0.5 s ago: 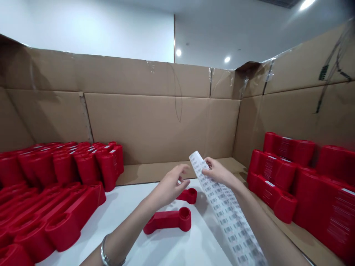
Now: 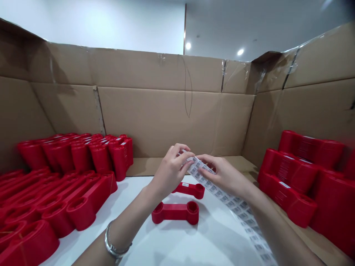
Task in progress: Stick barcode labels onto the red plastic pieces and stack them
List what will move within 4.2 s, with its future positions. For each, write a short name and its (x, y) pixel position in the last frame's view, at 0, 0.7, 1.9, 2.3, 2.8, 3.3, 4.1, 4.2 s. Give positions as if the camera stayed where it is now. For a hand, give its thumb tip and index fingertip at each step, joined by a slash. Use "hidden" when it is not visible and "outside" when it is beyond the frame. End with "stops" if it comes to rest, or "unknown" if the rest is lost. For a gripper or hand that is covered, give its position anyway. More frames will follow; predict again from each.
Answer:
bundle of red plastic double-ring pieces: (175, 213) (175, 215) (220, 189) (230, 184) (198, 227) (198, 253) (202, 216) (202, 216)
narrow strip of barcode labels: (230, 201) (233, 204) (220, 218) stops
left hand: (192, 160)/(196, 158) (159, 222)/(162, 219) (185, 186)/(189, 174) (191, 214)/(193, 204) (180, 213)/(169, 174) (203, 233)/(201, 202) (171, 219)/(176, 215) (171, 219)/(174, 217)
right hand: (199, 169)/(190, 164) (205, 182)/(201, 178) (224, 214)/(220, 209) (222, 208)/(220, 203) outside/(193, 253) outside (211, 248)/(200, 240) (211, 248)/(200, 239)

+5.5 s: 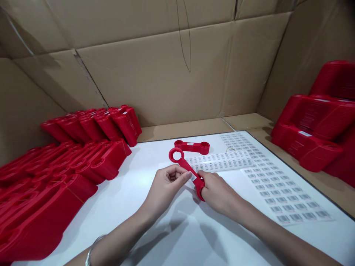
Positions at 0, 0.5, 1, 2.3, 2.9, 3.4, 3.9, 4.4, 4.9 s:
bundle of red plastic double-ring pieces: (188, 170) (187, 170) (187, 171) (198, 169) (194, 173) (193, 175) (192, 175) (190, 184) (192, 181)
white barcode label: (192, 177) (192, 176) (192, 179) (197, 185) (193, 190) (192, 193) (190, 197) (188, 204) (196, 202)
white barcode label: hidden hidden hidden hidden (193, 174) (194, 172) (192, 174) (190, 173) (190, 185)
left hand: (193, 172)/(189, 180) (193, 172)/(190, 180) (190, 177)/(186, 181) (178, 166)/(180, 165) (190, 169)/(188, 176) (192, 169)/(189, 176) (193, 174)/(187, 177) (174, 156)/(170, 155) (179, 170)/(175, 182)
right hand: (205, 192)/(201, 191) (206, 192)/(199, 193) (203, 192)/(200, 194) (214, 176)/(200, 168) (211, 182)/(196, 176) (211, 184)/(197, 177) (209, 186)/(194, 179) (206, 189)/(196, 190) (211, 187)/(193, 179)

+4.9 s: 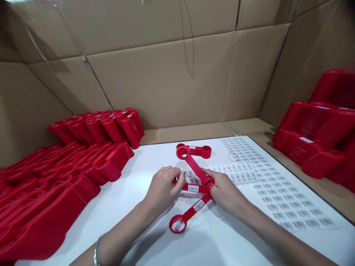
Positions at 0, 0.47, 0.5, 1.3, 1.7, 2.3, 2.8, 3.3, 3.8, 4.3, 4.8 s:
bundle of red plastic double-ring pieces: (195, 185) (194, 187) (194, 187) (193, 193) (192, 193) (191, 193) (193, 190) (193, 190) (193, 190) (192, 193) (192, 193)
white barcode label: (199, 205) (197, 207) (197, 207) (195, 211) (195, 213) (193, 216) (197, 209) (197, 209) (197, 207) (196, 211) (195, 212)
white barcode label: (193, 188) (192, 194) (192, 195) (190, 200) (190, 201) (187, 202) (193, 203) (193, 202) (193, 201) (192, 204) (191, 205)
white barcode label: hidden hidden hidden (192, 177) (192, 177) (190, 176) (189, 190) (190, 192) (189, 191) (187, 194) (187, 195)
left hand: (182, 173)/(178, 185) (181, 177)/(182, 179) (181, 177)/(182, 179) (191, 173)/(188, 179) (191, 173)/(190, 180) (173, 159)/(170, 158) (183, 175)/(181, 183) (183, 178)/(185, 175) (182, 176)/(183, 180) (192, 174)/(190, 180) (192, 173)/(190, 179)
right hand: (214, 190)/(195, 182) (214, 192)/(195, 184) (214, 191)/(196, 185) (212, 193)/(194, 185) (212, 195)/(197, 191) (207, 196)/(187, 186) (213, 191)/(195, 184) (214, 193)/(197, 187) (213, 192)/(197, 187) (213, 195)/(192, 184) (212, 194)/(191, 184)

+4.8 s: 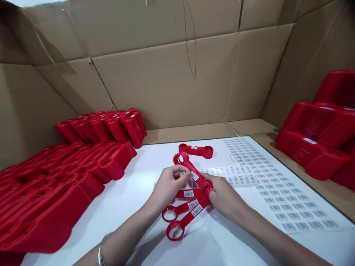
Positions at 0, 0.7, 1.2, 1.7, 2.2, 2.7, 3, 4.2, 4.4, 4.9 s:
white barcode label: (196, 211) (193, 220) (197, 221) (200, 208) (200, 204) (200, 204) (200, 204) (198, 208) stops
white barcode label: (192, 204) (188, 210) (192, 215) (196, 202) (196, 199) (196, 199) (196, 199) (194, 202) stops
white barcode label: (189, 194) (184, 196) (186, 200) (193, 197) (193, 194) (193, 195) (193, 195) (191, 197) stops
white barcode label: (194, 176) (193, 178) (193, 178) (192, 183) (192, 188) (192, 188) (192, 188) (190, 191) stops
left hand: (193, 172)/(191, 178) (190, 168)/(182, 167) (182, 164)/(184, 157) (180, 169)/(180, 173) (186, 174)/(188, 175) (185, 176)/(187, 174) (185, 177)/(189, 176) (196, 172)/(192, 178) stops
right hand: (213, 194)/(192, 183) (211, 200)/(189, 191) (212, 201)/(187, 184) (214, 192)/(193, 173) (216, 189)/(200, 181) (215, 189)/(200, 179) (216, 189)/(199, 177) (214, 191)/(195, 174) (214, 191)/(195, 177) (215, 192)/(197, 180)

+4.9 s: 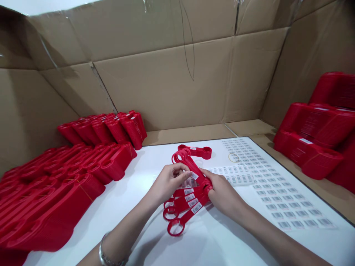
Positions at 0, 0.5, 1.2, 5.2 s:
bundle of red plastic double-ring pieces: (192, 191) (194, 194) (199, 190) (199, 185)
white barcode label: (194, 175) (193, 176) (197, 183) hidden
left hand: (193, 172)/(191, 179) (195, 175)/(189, 178) (165, 169)/(166, 165) (188, 179)/(191, 184)
right hand: (212, 192)/(195, 180) (211, 195)/(189, 176) (195, 197)/(189, 180) (207, 185)/(195, 179)

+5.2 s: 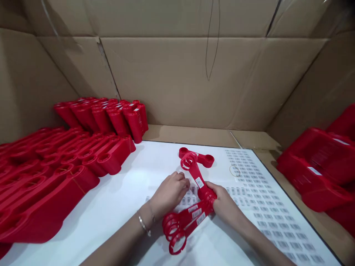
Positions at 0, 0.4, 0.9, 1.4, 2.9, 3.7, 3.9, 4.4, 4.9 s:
bundle of red plastic double-ring pieces: (197, 198) (197, 196) (206, 195) (204, 213) (202, 220) (205, 211) (204, 207) (203, 206) (203, 210)
white barcode label: hidden hidden hidden (204, 195) (199, 196) (199, 199) (198, 206) stops
left hand: (187, 189)/(188, 193) (180, 168)/(176, 164) (180, 190)/(196, 182) (204, 192)/(197, 199) (205, 201)/(195, 198) (177, 182)/(187, 181) (190, 186)/(190, 189) (193, 186)/(193, 187) (204, 187)/(199, 192)
right hand: (205, 199)/(194, 190) (207, 198)/(194, 180) (221, 199)/(206, 178) (225, 221)/(199, 195) (221, 229)/(196, 203) (214, 211)/(204, 204) (218, 208)/(210, 205) (221, 207)/(209, 199) (221, 210)/(207, 198)

